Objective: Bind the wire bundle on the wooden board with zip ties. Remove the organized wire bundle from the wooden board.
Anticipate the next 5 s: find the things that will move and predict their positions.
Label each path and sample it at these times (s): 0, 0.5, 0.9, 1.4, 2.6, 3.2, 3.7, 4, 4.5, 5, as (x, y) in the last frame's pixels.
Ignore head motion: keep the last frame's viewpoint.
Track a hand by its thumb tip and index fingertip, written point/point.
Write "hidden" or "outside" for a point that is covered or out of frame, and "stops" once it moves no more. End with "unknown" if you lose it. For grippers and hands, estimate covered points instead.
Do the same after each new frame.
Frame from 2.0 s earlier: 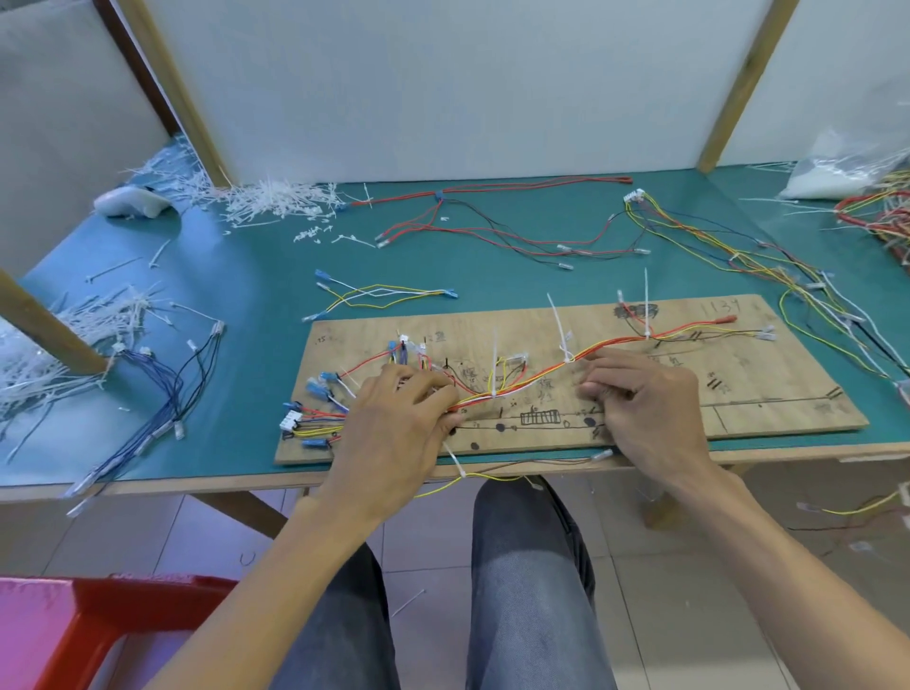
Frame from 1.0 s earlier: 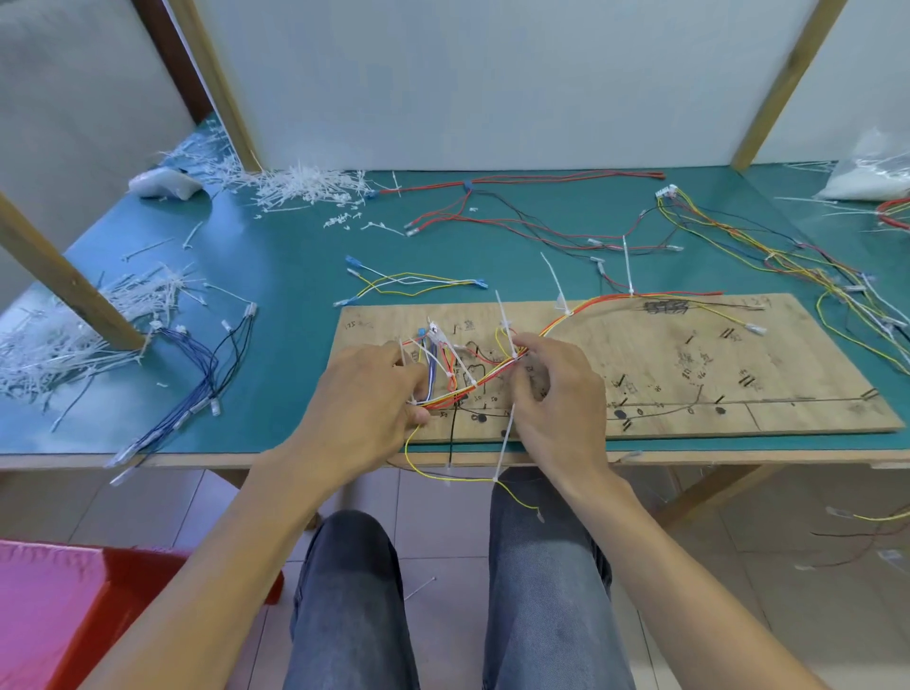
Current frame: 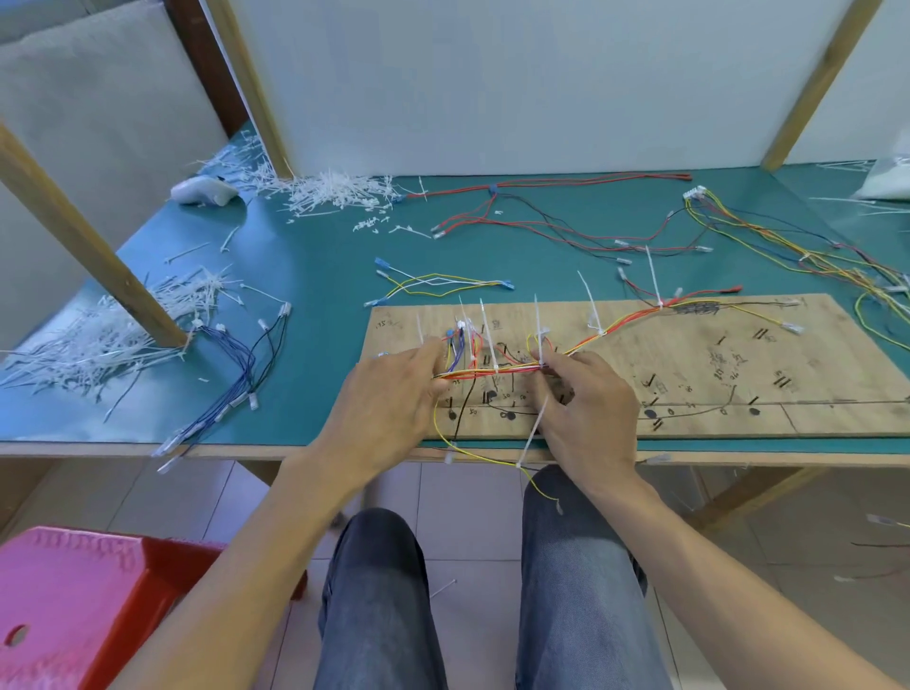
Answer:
zip-tied multicolor wire bundle: (523, 368) (507, 365) (510, 377) (498, 373) (514, 342) (506, 281) (499, 259) (528, 264) (496, 218) (523, 147)
left hand: (450, 373)/(436, 371) (424, 346)/(422, 348) (431, 377)/(435, 376) (426, 369)/(436, 360) (458, 314)/(456, 307) (457, 342)/(462, 307) (444, 318)/(351, 227) (447, 316)/(443, 287) (378, 284)/(392, 272) (390, 231)/(404, 220)
right hand: (541, 373)/(539, 353) (520, 371)/(521, 354) (521, 381)/(510, 352) (516, 376)/(507, 353) (536, 357)/(534, 340) (586, 235)/(585, 239) (597, 212)/(668, 167) (649, 227)/(620, 248) (664, 245)/(633, 179) (679, 124)/(687, 94)

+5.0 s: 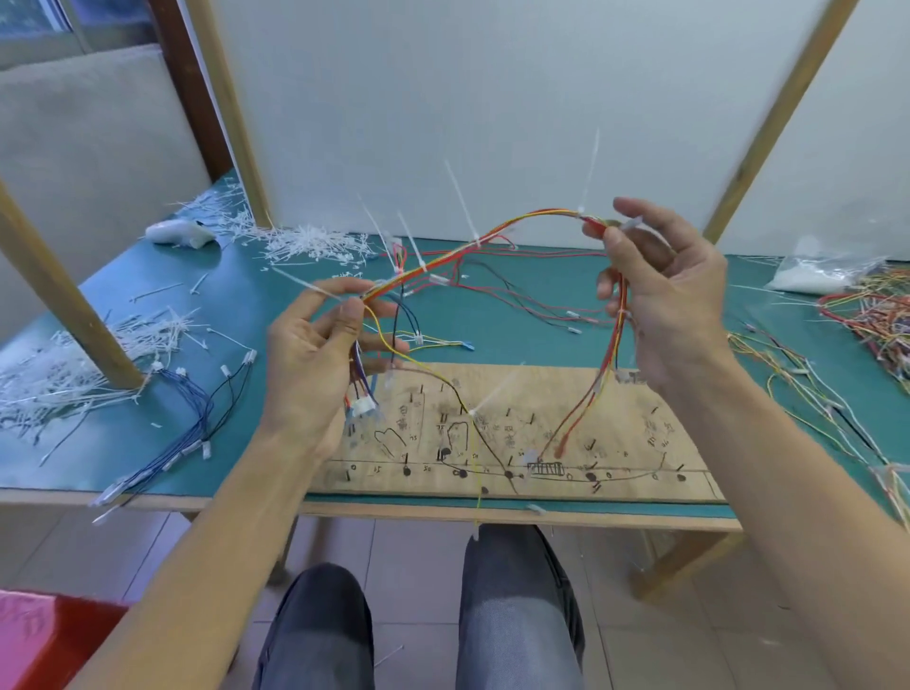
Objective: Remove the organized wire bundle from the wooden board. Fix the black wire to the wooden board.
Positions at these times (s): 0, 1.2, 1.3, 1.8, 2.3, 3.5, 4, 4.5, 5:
zip-tied multicolor wire bundle: (481, 240) (476, 175) (458, 184) (407, 260) (365, 249) (292, 255) (307, 259) (317, 265) (311, 260)
left hand: (359, 301)/(372, 293) (398, 237)/(409, 222) (384, 252)/(392, 236) (422, 310)/(438, 295) (357, 282)/(367, 276) (294, 285)/(299, 268) (300, 303)/(301, 276) (321, 301)/(312, 279) (306, 281)/(291, 247)
right hand: (608, 235)/(614, 212) (532, 285)/(498, 283) (522, 285)/(491, 286) (457, 216)/(425, 204) (434, 275)/(444, 227) (444, 361)/(444, 373) stops

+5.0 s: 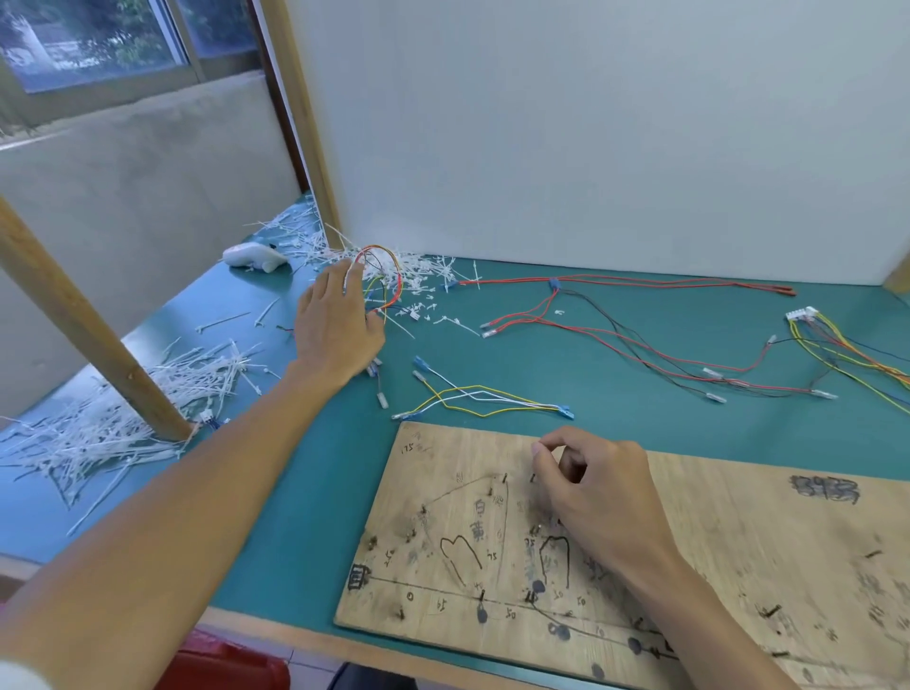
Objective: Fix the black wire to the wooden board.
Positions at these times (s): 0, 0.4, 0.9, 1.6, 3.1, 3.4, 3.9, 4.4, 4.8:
zip-tied multicolor wire bundle: (378, 292) (367, 296) (356, 316) stops
black wire with white connectors: hidden hidden hidden (294, 433) (538, 552) (539, 563) (533, 591) (530, 610) (529, 610)
left hand: (371, 317)/(358, 277) (381, 332)/(356, 299) (321, 402)/(318, 405) (280, 457)/(272, 464) (540, 584)/(532, 593) (546, 614)/(532, 595) (548, 659)/(528, 602) (535, 677)/(493, 620) (541, 678)/(506, 640)
right hand: (538, 447)/(539, 466) (538, 446)/(539, 465) (541, 444)/(541, 465) (542, 451)/(541, 470) (525, 463)/(527, 472) (516, 482)/(533, 469) (511, 509)/(538, 488) (512, 504)/(535, 509) (511, 509)/(528, 506)

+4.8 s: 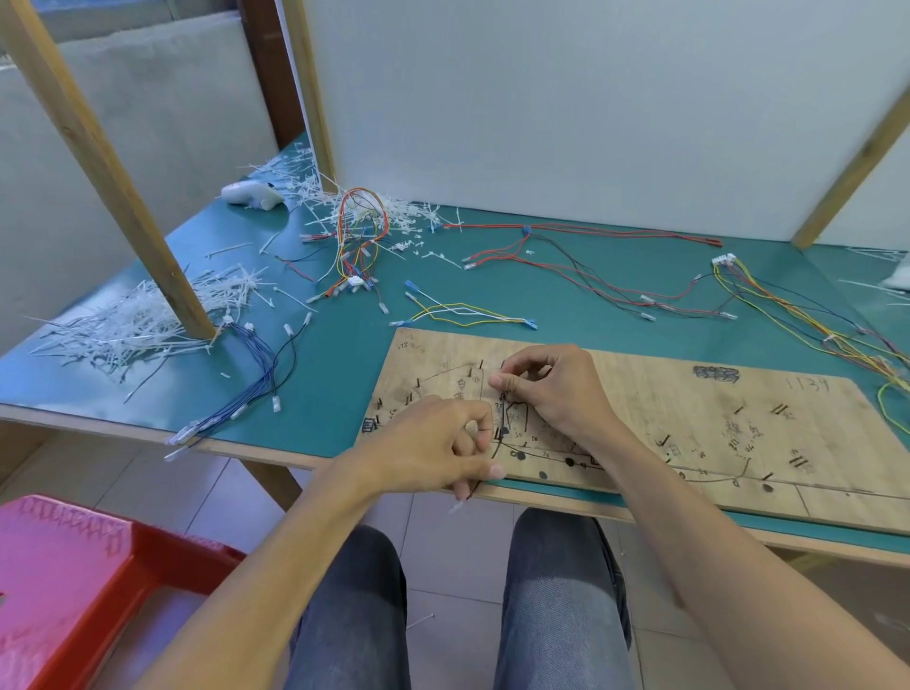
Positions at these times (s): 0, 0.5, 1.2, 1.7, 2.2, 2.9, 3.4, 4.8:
black wire with white connectors: (498, 441) (494, 455) (491, 466) (491, 466) (496, 462) stops
blue wire with white connectors: hidden hidden hidden hidden hidden (242, 389) (249, 368) (477, 389)
left hand: (505, 475)/(482, 454) (464, 519)/(474, 506) (510, 441)/(508, 425) (510, 437)/(510, 421) (495, 437)/(499, 424) (252, 346)/(230, 355) (226, 300)/(231, 311) (479, 388)/(475, 399)
right hand: (487, 378)/(500, 378) (490, 379)/(497, 375) (486, 380)/(493, 383) (502, 382)/(495, 373) (484, 399)/(493, 397) (476, 382)/(495, 388) (479, 372)/(496, 384) (503, 364)/(500, 359)

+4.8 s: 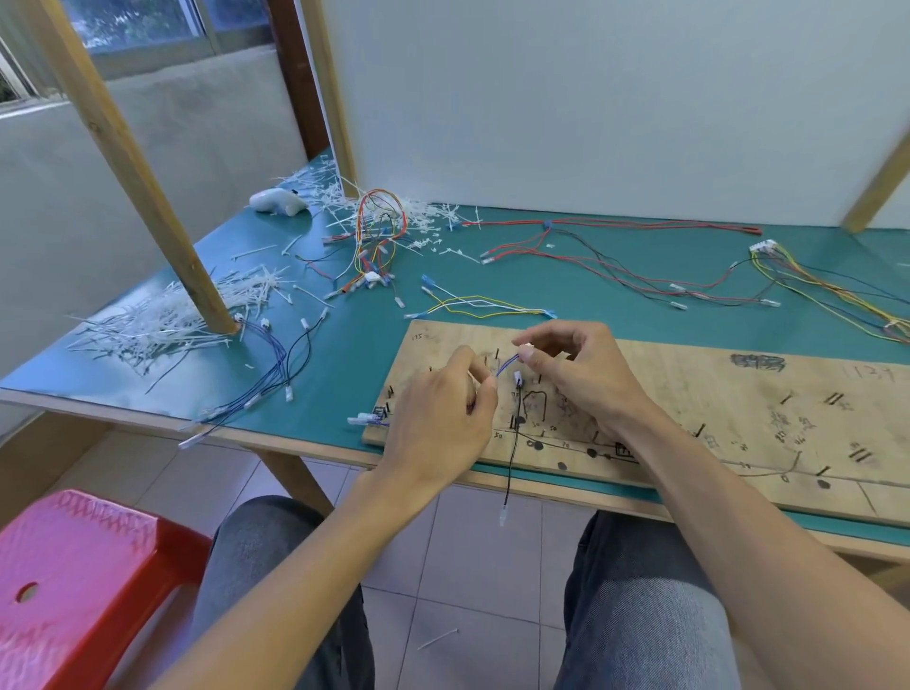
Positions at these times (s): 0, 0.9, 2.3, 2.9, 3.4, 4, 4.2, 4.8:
blue wire with white connectors: (491, 376) (479, 371) (489, 405) (495, 421) (473, 427) (460, 417) stops
left hand: (491, 373)/(487, 384) (480, 373)/(471, 378) (483, 404)/(473, 412) (483, 433)/(478, 444) (458, 432)/(446, 452) (418, 372)/(414, 377) (414, 374)/(417, 381) (410, 379)/(427, 373)
right hand: (518, 350)/(515, 345) (514, 353)/(515, 336) (496, 340)/(502, 324) (493, 362)/(487, 347) (474, 421)/(480, 421) (467, 419)/(469, 421) stops

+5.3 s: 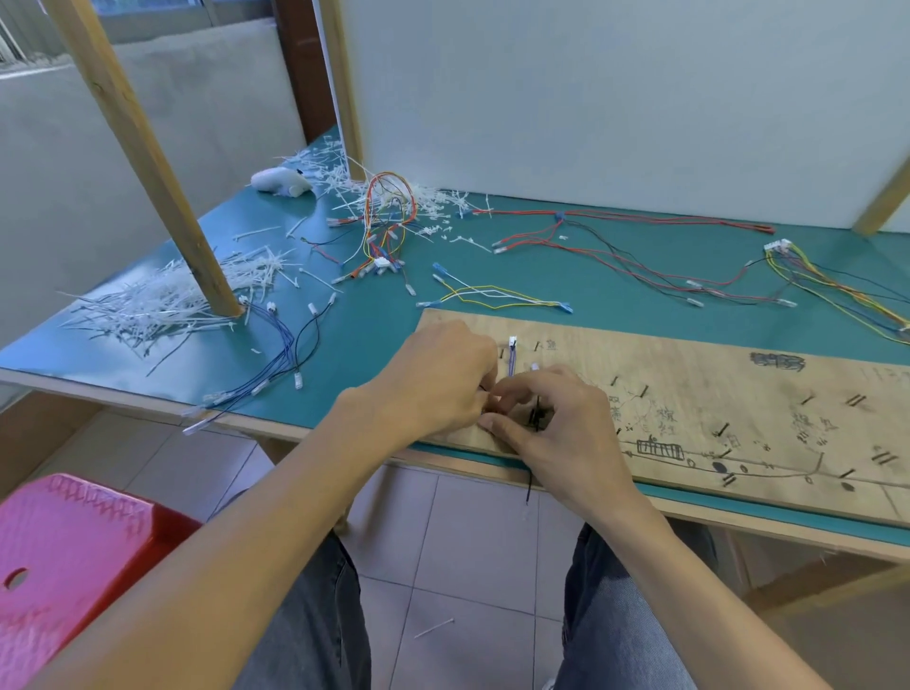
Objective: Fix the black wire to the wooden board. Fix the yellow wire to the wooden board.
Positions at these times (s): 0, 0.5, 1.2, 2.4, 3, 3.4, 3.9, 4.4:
blue wire with white connectors: (509, 373) (496, 412) (498, 419) stops
yellow and white wire with blue connectors: (493, 294) (493, 294) (493, 294) (545, 302) (541, 236) (540, 175) (520, 287) (510, 367)
left hand: (484, 388)/(488, 384) (485, 394)/(481, 380) (486, 394)/(478, 387) (543, 292)/(542, 294) (514, 236)/(535, 226) (523, 183)/(544, 171) (566, 197)/(561, 212) (539, 282)/(525, 292)
right hand: (481, 423)/(489, 399) (490, 422)/(490, 402) (614, 294)/(611, 331) (611, 318)/(628, 350) (610, 317)/(628, 350) (612, 319)/(627, 350) (610, 320)/(623, 350) (582, 267)/(554, 295)

